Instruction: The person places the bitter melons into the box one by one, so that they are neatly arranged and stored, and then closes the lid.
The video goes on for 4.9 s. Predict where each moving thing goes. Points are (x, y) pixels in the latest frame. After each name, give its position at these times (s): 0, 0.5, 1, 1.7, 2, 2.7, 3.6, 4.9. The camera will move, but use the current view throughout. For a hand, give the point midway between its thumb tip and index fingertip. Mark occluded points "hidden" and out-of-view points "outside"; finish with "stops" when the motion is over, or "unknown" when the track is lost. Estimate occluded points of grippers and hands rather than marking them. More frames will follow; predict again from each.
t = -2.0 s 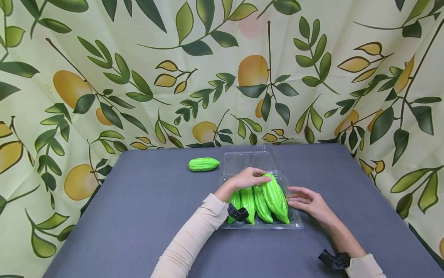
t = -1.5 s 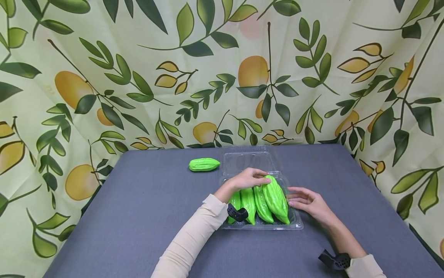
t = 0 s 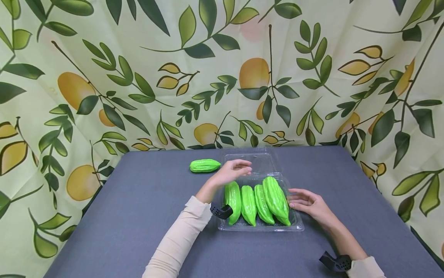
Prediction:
left hand: (254, 168) (245, 165) (233, 163) (219, 160) (214, 160) (205, 160) (197, 161) (198, 165)

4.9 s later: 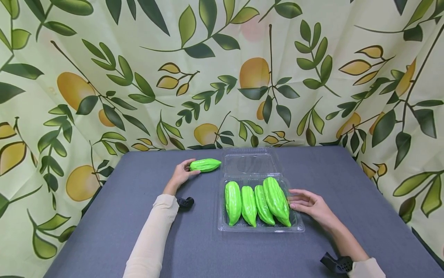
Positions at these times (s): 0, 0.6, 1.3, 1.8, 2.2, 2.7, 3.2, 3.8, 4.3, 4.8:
green bitter melon: (205, 165) (204, 164) (203, 162) (205, 160) (208, 161) (210, 163) (214, 168) (219, 174) (224, 177) (228, 183)
left hand: (198, 166) (196, 165) (195, 163) (197, 162) (200, 163) (202, 165) (206, 168) (210, 172) (215, 174) (218, 176)

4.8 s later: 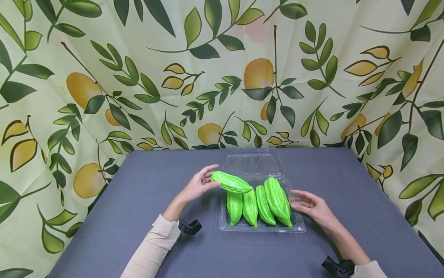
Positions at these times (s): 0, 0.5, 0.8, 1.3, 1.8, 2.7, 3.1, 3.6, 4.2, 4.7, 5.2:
green bitter melon: (277, 201) (277, 201) (277, 201) (277, 201) (277, 201) (277, 201) (277, 201) (277, 201) (277, 201) (274, 201) (265, 200)
green bitter melon: (231, 182) (237, 186) (239, 186) (239, 187) (244, 188) (251, 194) (254, 194) (257, 196) (257, 195) (252, 195) (244, 194)
clear plastic box with hinged lid: (260, 195) (260, 195) (260, 195) (260, 195) (260, 195) (260, 195) (260, 195) (260, 195) (260, 195) (257, 196) (248, 195)
left hand: (221, 176) (228, 179) (232, 177) (236, 174) (240, 175) (252, 179) (255, 180) (257, 181) (256, 180) (243, 178) (224, 176)

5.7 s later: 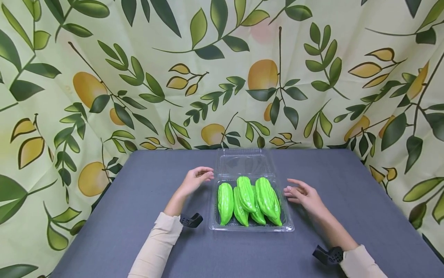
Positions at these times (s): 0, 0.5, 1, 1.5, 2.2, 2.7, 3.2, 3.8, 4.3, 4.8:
left hand: (214, 173) (213, 171) (216, 171) (217, 171) (217, 169) (217, 168) (217, 167) (216, 154) (216, 156) (216, 159)
right hand: (291, 185) (284, 174) (278, 170) (277, 169) (278, 168) (278, 167) (279, 168) (280, 169) (281, 169) (285, 170)

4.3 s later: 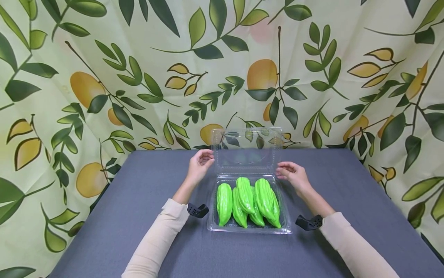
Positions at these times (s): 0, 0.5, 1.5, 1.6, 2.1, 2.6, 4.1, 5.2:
clear plastic box with hinged lid: (248, 188) (250, 190) (252, 196) (252, 196) (251, 198) (252, 201) (251, 204) (251, 205)
left hand: (215, 157) (215, 160) (214, 170) (214, 171) (212, 174) (211, 177) (215, 198) (214, 221)
right hand: (281, 169) (284, 170) (292, 174) (292, 174) (293, 178) (294, 181) (295, 200) (294, 236)

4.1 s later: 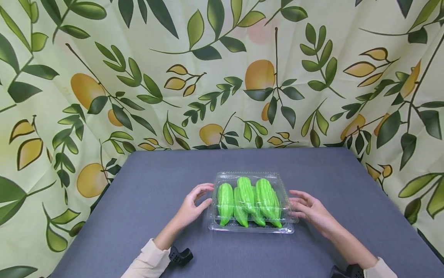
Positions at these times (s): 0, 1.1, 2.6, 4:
green bitter melon: (268, 202) (268, 202) (257, 181) hidden
green bitter melon: (246, 195) (246, 195) (237, 178) hidden
clear plastic box with hinged lid: (250, 202) (250, 203) (241, 184) hidden
left hand: (214, 196) (214, 220) (210, 211) unknown
right hand: (294, 198) (293, 232) (277, 208) unknown

